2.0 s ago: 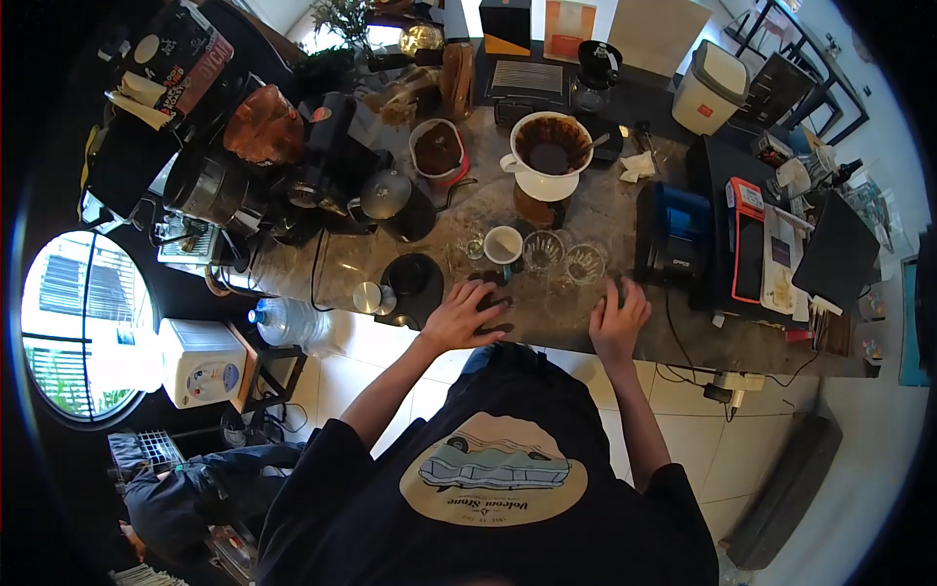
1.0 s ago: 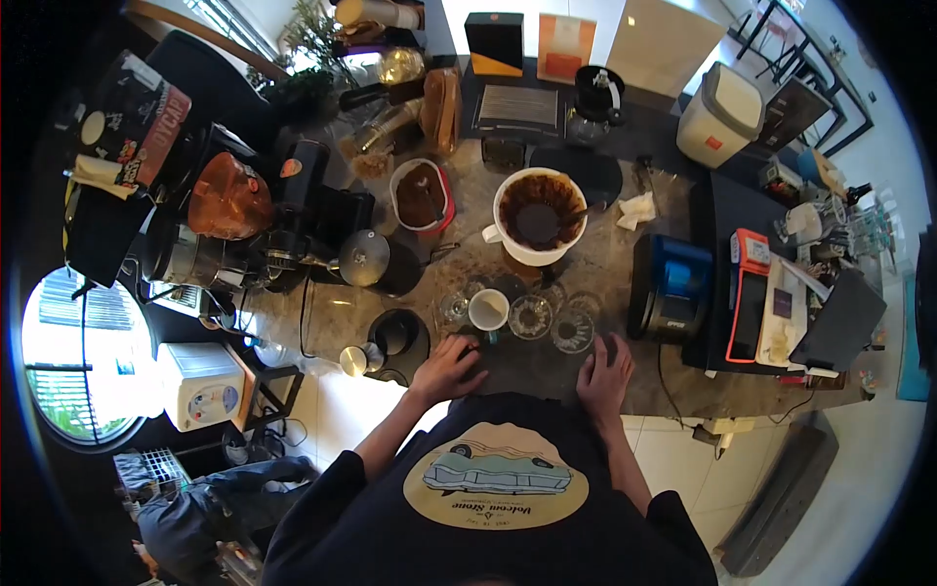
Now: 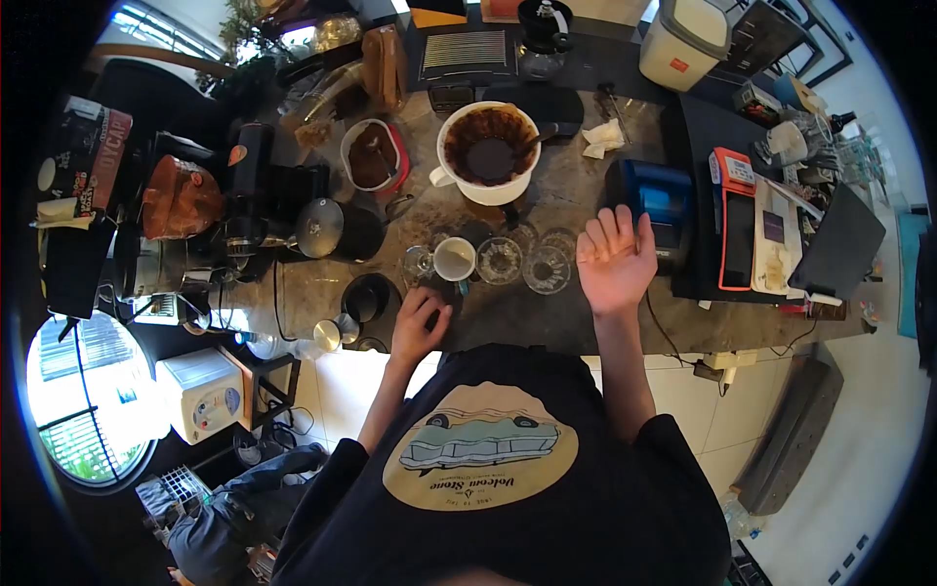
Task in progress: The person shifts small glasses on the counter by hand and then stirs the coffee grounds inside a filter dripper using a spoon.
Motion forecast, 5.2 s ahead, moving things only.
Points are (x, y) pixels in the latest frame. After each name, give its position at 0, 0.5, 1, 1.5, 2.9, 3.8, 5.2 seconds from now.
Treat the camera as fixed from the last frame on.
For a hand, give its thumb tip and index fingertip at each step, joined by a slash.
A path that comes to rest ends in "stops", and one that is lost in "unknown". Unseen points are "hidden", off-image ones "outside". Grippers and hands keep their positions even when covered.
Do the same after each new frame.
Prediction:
left hand: (450, 309)/(442, 309) (540, 339)/(526, 329) (527, 346)/(516, 350) (438, 300)/(456, 321) (448, 286)/(486, 294) stops
right hand: (647, 213)/(629, 236) (659, 230)/(645, 225) (638, 258)/(618, 278) (577, 194)/(578, 219) (571, 205)/(583, 231) (564, 204)/(578, 229) (562, 202)/(576, 228)

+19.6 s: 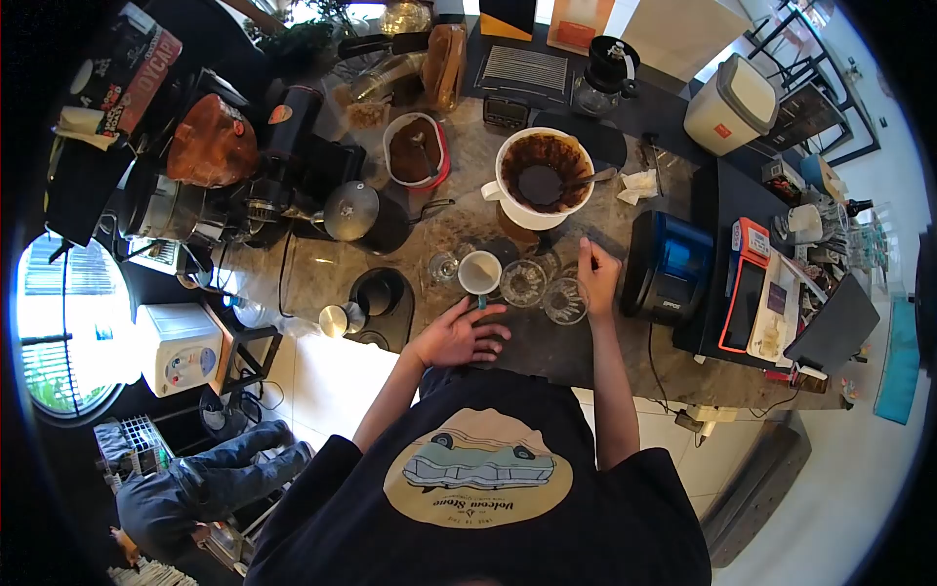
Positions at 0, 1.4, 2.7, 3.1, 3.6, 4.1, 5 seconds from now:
right hand: (583, 239)/(587, 258) (587, 238)/(590, 256) (583, 239)/(589, 259) (583, 239)/(589, 258) (585, 239)/(590, 260) (584, 239)/(589, 261) (641, 187)/(625, 224)

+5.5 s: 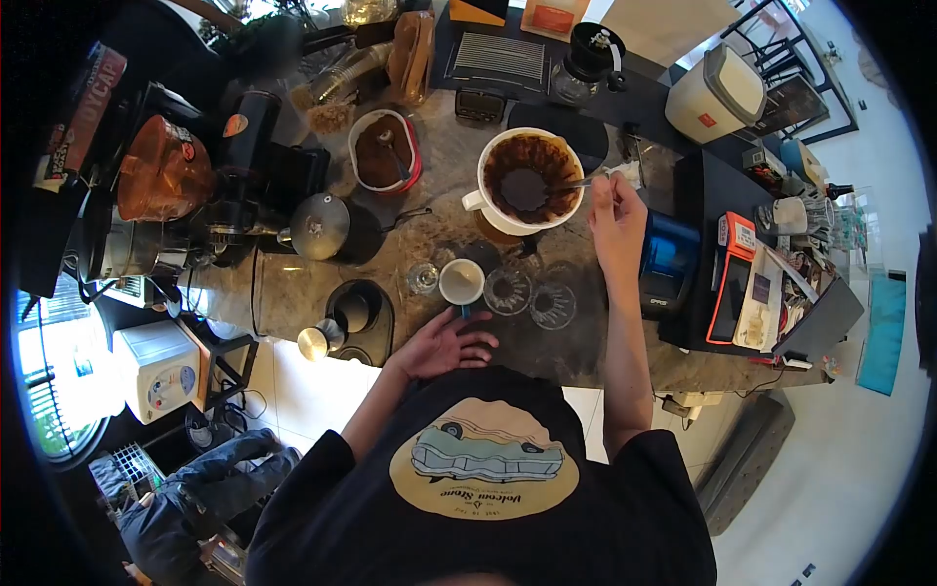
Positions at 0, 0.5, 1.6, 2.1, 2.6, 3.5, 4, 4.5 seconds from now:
right hand: (594, 177)/(602, 207) (592, 167)/(605, 198) (598, 166)/(598, 196) (604, 164)/(595, 196) (617, 166)/(605, 197) (602, 186)/(607, 198) (604, 185)/(609, 199) (610, 199)/(618, 207)

